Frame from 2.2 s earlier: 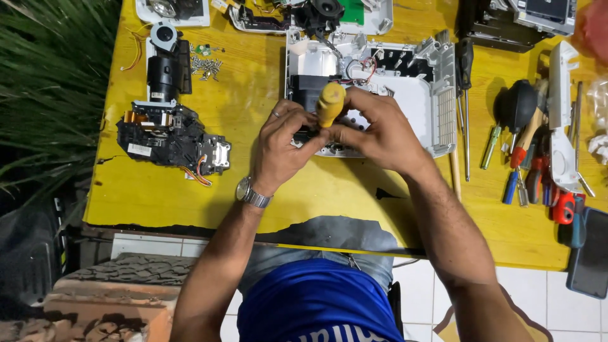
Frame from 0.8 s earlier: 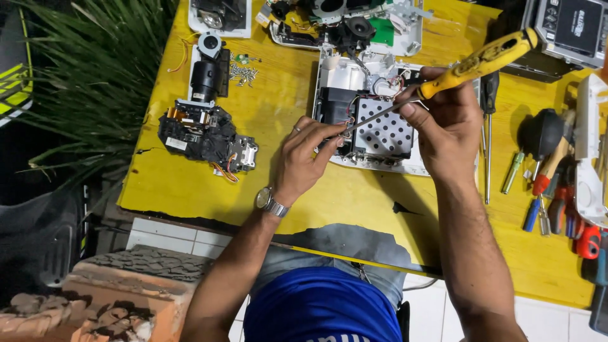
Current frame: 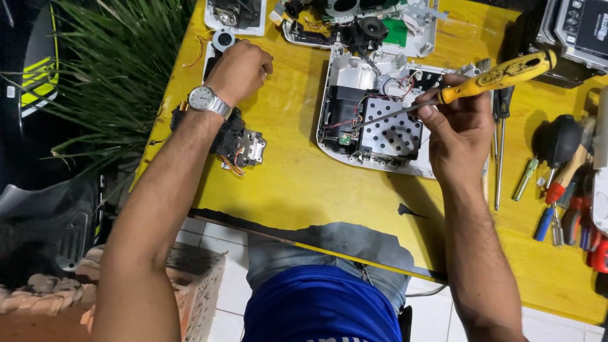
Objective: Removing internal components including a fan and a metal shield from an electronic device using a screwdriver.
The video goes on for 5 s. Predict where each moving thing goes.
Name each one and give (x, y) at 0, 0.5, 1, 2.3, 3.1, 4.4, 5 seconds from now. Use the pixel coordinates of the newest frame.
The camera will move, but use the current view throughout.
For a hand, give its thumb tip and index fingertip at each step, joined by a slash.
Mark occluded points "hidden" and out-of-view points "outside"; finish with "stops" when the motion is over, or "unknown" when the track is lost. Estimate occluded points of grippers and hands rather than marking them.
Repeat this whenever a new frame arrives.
yellow-handled screwdriver: (458, 92) (465, 95) (463, 106) (412, 135) (401, 135) (394, 135) (394, 132)
left hand: (259, 69)/(270, 72) (269, 60)/(278, 58) (385, 149)/(394, 130) (360, 154)/(370, 148) (371, 157)/(370, 154) (377, 156)/(368, 157) (367, 153)/(364, 155)
right hand: (421, 108)/(449, 81) (426, 109)/(465, 75) (421, 116)/(458, 93) (375, 149)/(397, 104) (386, 148)/(402, 101) (372, 160)/(380, 142) (378, 150)/(379, 143)

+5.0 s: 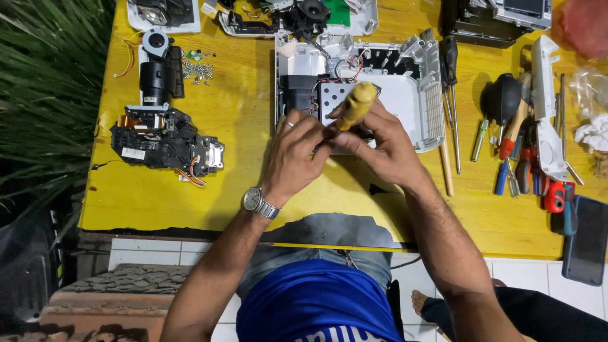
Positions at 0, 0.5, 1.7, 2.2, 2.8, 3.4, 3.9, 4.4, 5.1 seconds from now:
yellow-handled screwdriver: (350, 114) (360, 109) (414, 95) (424, 92) (434, 98) (415, 112) (408, 117) (397, 120) (392, 115)
left hand: (329, 139)/(325, 141) (313, 142)/(317, 139) (203, 66)/(203, 69) (198, 65)/(198, 75) (355, 142)/(355, 121) (371, 144)/(367, 143) (374, 143)/(369, 142) (372, 144)/(371, 140) (369, 139)/(367, 138)
right hand: (337, 135)/(337, 128) (342, 136)/(344, 109) (371, 118)/(386, 91) (382, 112)/(403, 81) (396, 111)/(419, 85) (391, 121)/(410, 91) (388, 128)/(406, 98) (376, 135)/(387, 125) (389, 130)/(405, 110)

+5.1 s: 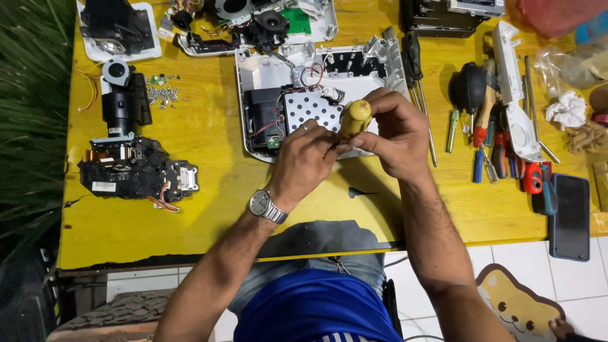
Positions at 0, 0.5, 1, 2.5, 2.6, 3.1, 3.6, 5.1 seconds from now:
yellow-handled screwdriver: (352, 122) (358, 124) (365, 118) (387, 103) (390, 101) (410, 95) (415, 95) (418, 58)
left hand: (337, 146)/(336, 145) (350, 147)/(340, 146) (347, 141)/(341, 138) (325, 161)/(325, 147) (328, 160)/(326, 148) (321, 151)/(322, 148) (185, 92)/(187, 91) (288, 146)/(273, 87)
right hand: (351, 136)/(364, 115) (370, 123)/(346, 110) (338, 146)/(351, 134) (359, 127)/(363, 123) (363, 124)/(365, 121) (370, 123)/(377, 113) (375, 112)/(384, 101) (422, 79)/(424, 74)

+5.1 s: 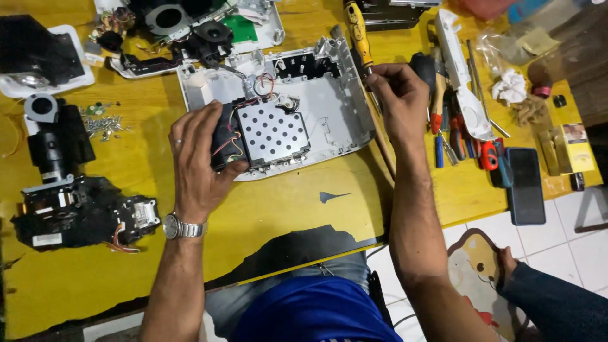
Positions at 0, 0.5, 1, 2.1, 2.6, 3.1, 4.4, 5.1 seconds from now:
yellow-handled screwdriver: (365, 57) (364, 68) (365, 75) stops
white projector casing with perforated metal shield: (280, 109) (272, 109) (268, 106) (269, 108) (277, 108) (272, 106) (257, 86) (248, 133)
black fan housing with wires: (226, 135) (218, 136) (215, 135) (217, 137) (222, 136) (227, 153) (302, 147) (329, 156)
left hand: (246, 167)/(220, 107) (191, 155)/(191, 109) (175, 137)/(182, 109) (233, 167)/(195, 97) (178, 110)/(170, 97) (179, 133)/(164, 112) (252, 181)/(232, 154) (231, 180)/(236, 161)
right hand: (372, 77)/(373, 72) (365, 83)/(373, 74) (369, 88)/(373, 84) (313, 104)/(321, 87) (351, 96)/(363, 90) (352, 89)/(364, 80) (322, 108)/(319, 71) (350, 83)/(315, 81)

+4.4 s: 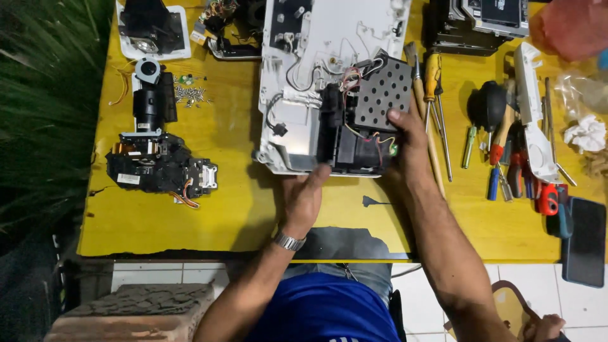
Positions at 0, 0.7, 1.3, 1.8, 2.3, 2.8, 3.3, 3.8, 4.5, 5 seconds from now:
white projector casing with perforated metal shield: (333, 84) (309, 126) (313, 126) (316, 134) stops
black fan housing with wires: (359, 147) (381, 163) (386, 133) (387, 119) (388, 121) (385, 120) (385, 117) (385, 116) (391, 110) (387, 133)
left hand: (308, 167)/(292, 141) (286, 164)/(292, 148) (305, 169)/(308, 155) (319, 171)/(328, 171) (338, 196)/(346, 231) (351, 119)/(354, 103) (349, 121)/(352, 100) (349, 121)/(351, 100) (350, 121)/(352, 100) (343, 110)/(346, 93)
right hand: (390, 113)/(392, 81) (420, 97)/(381, 90) (418, 96)/(407, 95) (377, 141)/(398, 89) (378, 156)/(395, 89) (367, 159)/(390, 79) (368, 152)/(380, 89) (374, 151)/(380, 88) (378, 148)/(387, 83) (372, 170)/(390, 101)

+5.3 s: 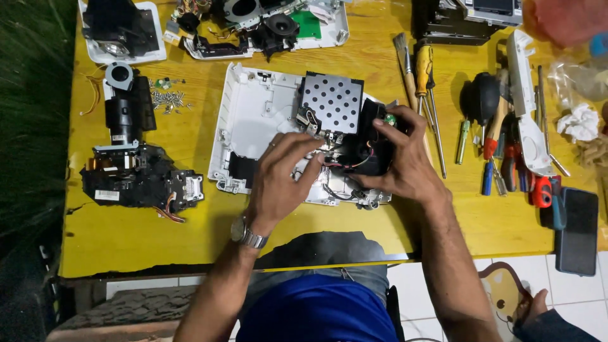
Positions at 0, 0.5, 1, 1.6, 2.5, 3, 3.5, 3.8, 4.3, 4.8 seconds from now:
yellow-handled screwdriver: (422, 87) (422, 87) (422, 87) (422, 87) (497, 157) (386, 210) (361, 202) (328, 219) (325, 220) (316, 237)
left hand: (320, 156)/(324, 144) (321, 179)/(327, 174) (326, 176)/(323, 167) (330, 176)/(328, 168) (321, 172)/(322, 172) (320, 173)/(321, 170) (319, 171)/(322, 172) (319, 173)/(322, 174) (318, 174)/(323, 175) (322, 177)/(326, 175)
right hand: (356, 176)/(375, 125) (351, 183)/(364, 125) (351, 185)/(366, 126) (442, 92)/(445, 88) (546, 152)/(573, 138) (383, 210)/(435, 233) (354, 211)/(394, 208) (335, 240)/(328, 239) (327, 238)/(315, 242) (329, 264)/(310, 266)

